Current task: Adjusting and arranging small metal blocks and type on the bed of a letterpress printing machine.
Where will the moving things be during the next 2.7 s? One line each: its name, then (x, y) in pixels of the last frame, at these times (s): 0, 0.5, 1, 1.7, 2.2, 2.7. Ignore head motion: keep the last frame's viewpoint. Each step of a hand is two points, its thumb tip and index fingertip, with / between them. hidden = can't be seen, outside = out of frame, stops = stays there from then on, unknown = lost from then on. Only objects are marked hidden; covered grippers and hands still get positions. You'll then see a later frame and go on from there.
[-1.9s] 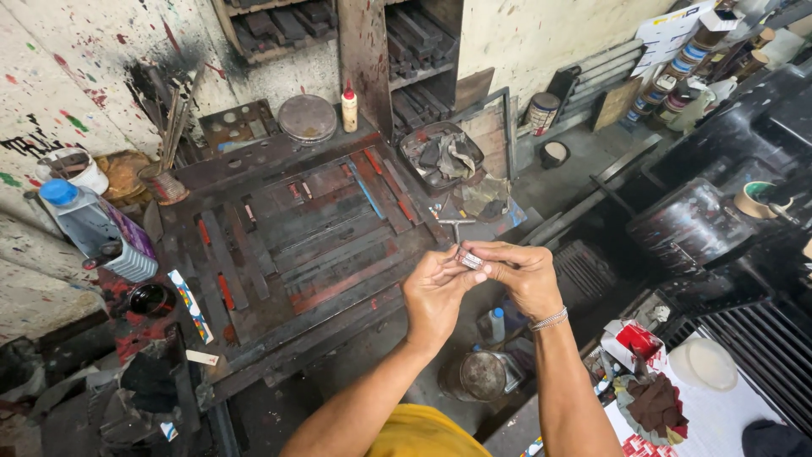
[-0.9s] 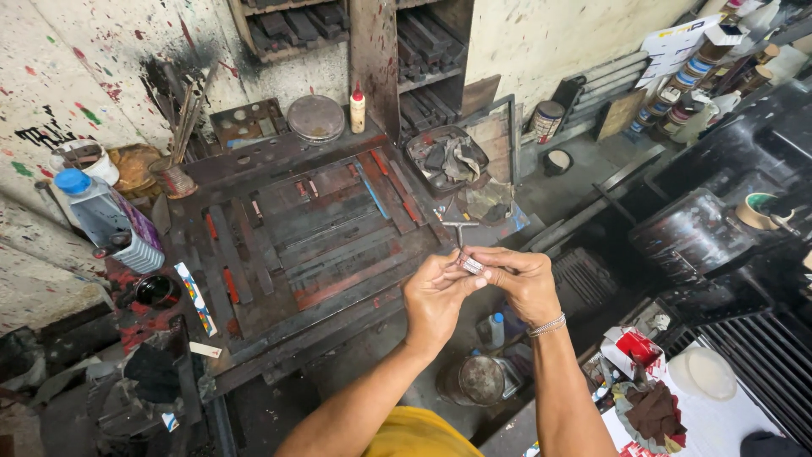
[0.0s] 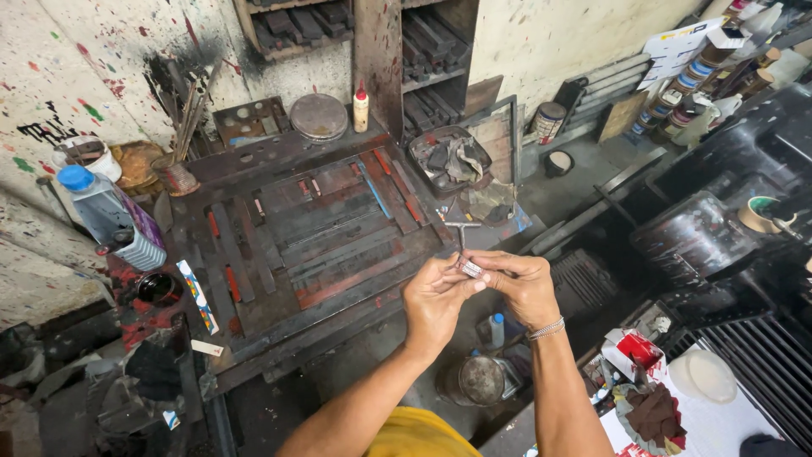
small metal type blocks: (471, 269) (406, 307) (318, 335) (265, 277) (287, 266) (310, 286)
flat grey metal strip: hidden hidden hidden (462, 225) (470, 200) (422, 199)
left hand: (477, 282)/(464, 262) (411, 322)/(407, 306) (319, 345)/(321, 335) (275, 283)/(258, 267) (294, 275)/(277, 261) (316, 293)/(298, 282)
right hand: (481, 279)/(477, 259) (416, 322)/(410, 298) (329, 351)/(320, 324) (460, 220)/(461, 218) (456, 200)/(456, 198) (412, 198)/(417, 194)

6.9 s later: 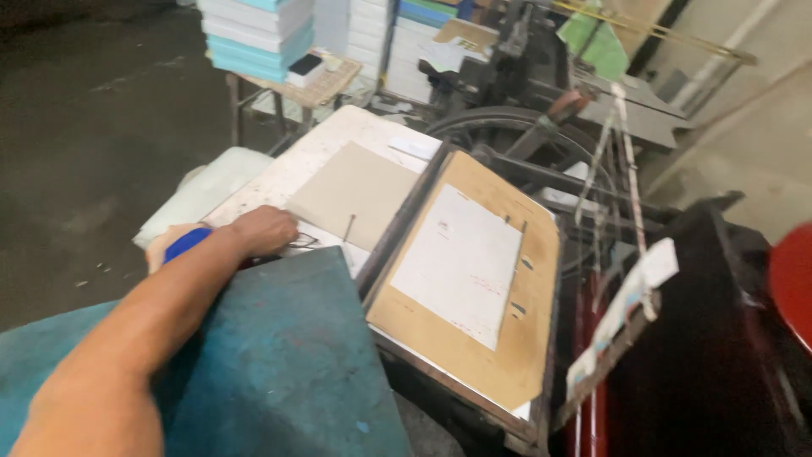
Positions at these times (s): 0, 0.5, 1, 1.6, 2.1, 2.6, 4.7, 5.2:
eyeglasses: (299, 240) (216, 138) (508, 403) hidden hidden hidden hidden hidden
left hand: (287, 238)/(281, 239) (223, 172)/(212, 160) (488, 447)/(488, 429) unknown

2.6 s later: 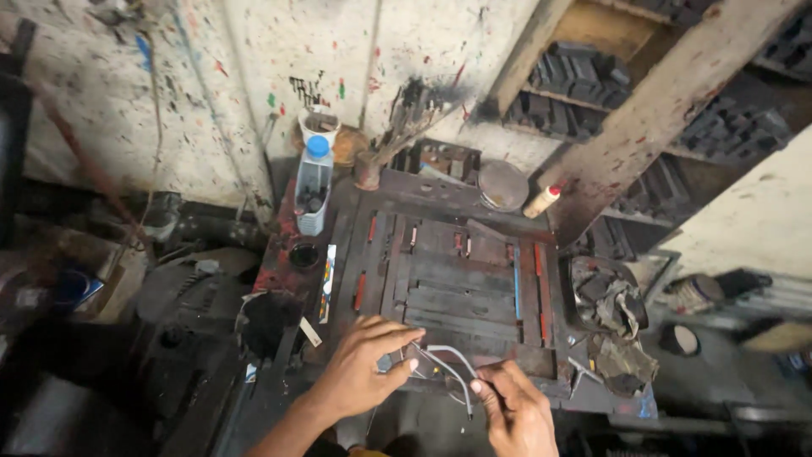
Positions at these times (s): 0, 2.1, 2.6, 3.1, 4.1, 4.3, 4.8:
right hand: (476, 383)/(480, 374) (671, 315)/(665, 312) unknown

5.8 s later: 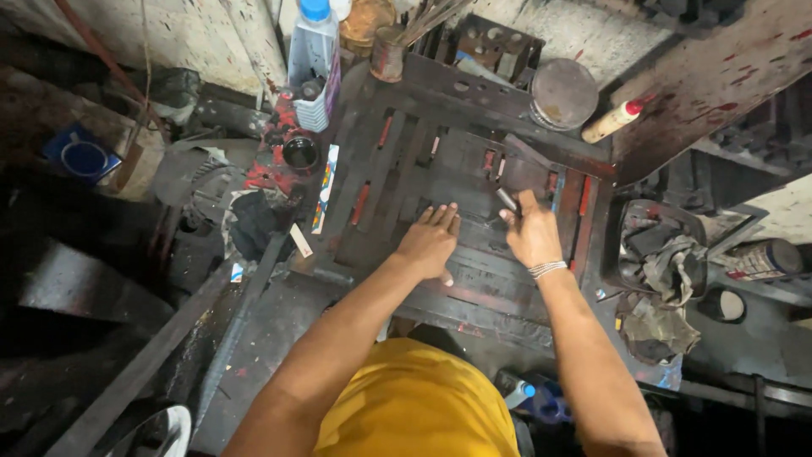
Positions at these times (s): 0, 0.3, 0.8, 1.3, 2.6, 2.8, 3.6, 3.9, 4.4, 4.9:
T-shaped metal quoin key: (509, 202) (491, 200) (500, 220) (509, 219) (497, 207) (500, 204) (501, 212) (499, 216) (499, 211) (497, 205)
left hand: (444, 284)/(453, 213) (444, 264)/(455, 217) (436, 256)/(456, 218) (439, 241)/(454, 214) (439, 238)/(450, 215) (433, 248)/(455, 209) (440, 233)/(454, 208) (435, 239)/(456, 205) (438, 238)/(455, 209) (437, 232)/(452, 205)
right hand: (502, 211)/(513, 200) (496, 224)/(502, 209) (519, 227)/(503, 230) (496, 204)/(490, 205) (487, 226)/(501, 220) (498, 229)/(489, 217) (479, 228)/(504, 222) (480, 230)/(497, 235) (483, 228)/(495, 234) (482, 223)/(496, 231)

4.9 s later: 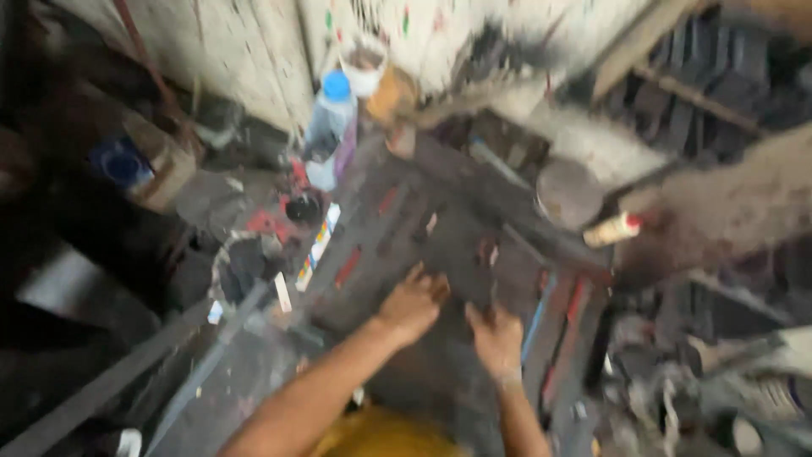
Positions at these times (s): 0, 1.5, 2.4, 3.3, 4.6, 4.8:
T-shaped metal quoin key: (490, 302) (488, 321) stops
crumpled stained rag: (667, 411) (667, 411) (667, 411) (667, 411) (729, 431) hidden
left hand: (427, 314)/(447, 291) (415, 329)/(449, 292) (258, 363)/(268, 338) (288, 375)/(299, 354) (322, 350)/(327, 326) (331, 348)/(336, 325)
right hand: (472, 316)/(484, 327) (491, 348)/(501, 347) (366, 393)/(375, 385) outside (802, 453)/(810, 450) (684, 390)/(693, 399)

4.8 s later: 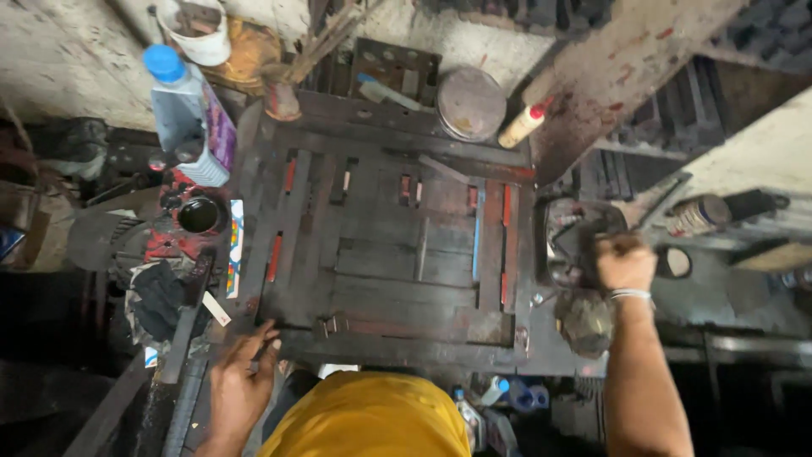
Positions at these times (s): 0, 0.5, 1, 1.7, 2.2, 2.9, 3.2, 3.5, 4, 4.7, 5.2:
small dark metal tool: hidden hidden (544, 171) (309, 189) (287, 186) hidden hidden hidden (297, 185) (288, 188) (295, 178)
left hand: (274, 344)/(270, 321) (273, 342)/(268, 322) (305, 280)/(291, 254) (330, 258)/(295, 213) (331, 261)/(297, 213) (331, 252)/(302, 212) (315, 235)/(302, 216) stops
right hand: (605, 240)/(614, 244) (555, 234)/(571, 220) (545, 180)/(546, 177) (307, 189)/(309, 181) (293, 204)/(293, 189) (289, 207)/(296, 186) (297, 205)/(301, 194) (302, 205)/(304, 195) (298, 197)/(311, 193) (303, 187)/(292, 179) (287, 181)/(311, 180)

